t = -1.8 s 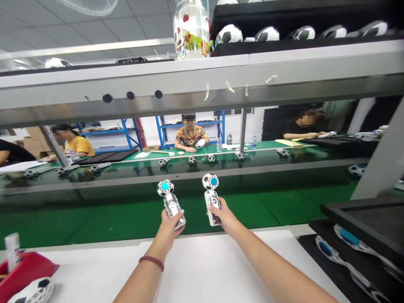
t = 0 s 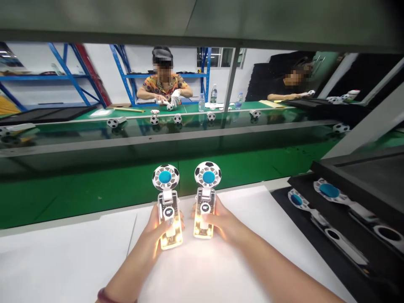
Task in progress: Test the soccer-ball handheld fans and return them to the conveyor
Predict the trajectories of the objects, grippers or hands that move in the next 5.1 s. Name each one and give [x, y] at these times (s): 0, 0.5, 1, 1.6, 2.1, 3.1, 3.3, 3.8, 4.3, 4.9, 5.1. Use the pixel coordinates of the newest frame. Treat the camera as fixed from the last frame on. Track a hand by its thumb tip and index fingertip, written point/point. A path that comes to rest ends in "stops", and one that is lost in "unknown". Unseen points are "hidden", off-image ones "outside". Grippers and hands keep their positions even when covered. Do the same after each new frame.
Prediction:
soccer-ball handheld fan: [205, 200] [205, 201] [206, 200] [205, 201] [205, 201] [205, 221] [213, 227] [289, 160] [349, 107] [210, 150] [241, 152]
soccer-ball handheld fan: [169, 207] [174, 207] [172, 206] [169, 208] [174, 209] [172, 221] [169, 221] [133, 186] [89, 144] [174, 154] [197, 161]
left hand: [176, 216]/[172, 203] [182, 218]/[172, 202] [173, 214]/[173, 201] [173, 217]/[174, 204] [176, 222]/[177, 205] [178, 225]/[176, 202] [176, 219]/[170, 200] unknown

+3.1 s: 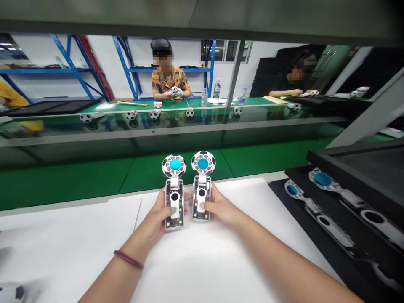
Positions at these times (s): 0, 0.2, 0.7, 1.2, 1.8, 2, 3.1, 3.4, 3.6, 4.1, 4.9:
soccer-ball handheld fan: [202, 186] [207, 183] [273, 135] [327, 95] [210, 138] [238, 137] stops
soccer-ball handheld fan: [174, 192] [172, 189] [141, 155] [107, 119] [177, 142] [198, 148] stops

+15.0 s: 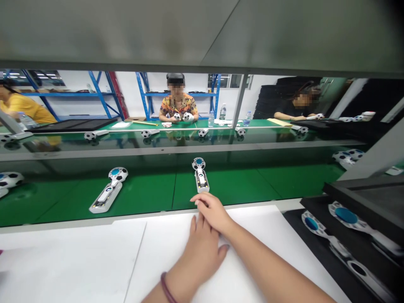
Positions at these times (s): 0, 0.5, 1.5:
soccer-ball handheld fan: [201, 174] [201, 174] [221, 163]
soccer-ball handheld fan: [109, 189] [120, 185] [164, 198]
left hand: [224, 242]/[222, 220] [114, 188]/[108, 190] [164, 174]/[168, 171]
right hand: [198, 201]/[191, 201] [216, 176]/[215, 172] [219, 165]/[216, 164]

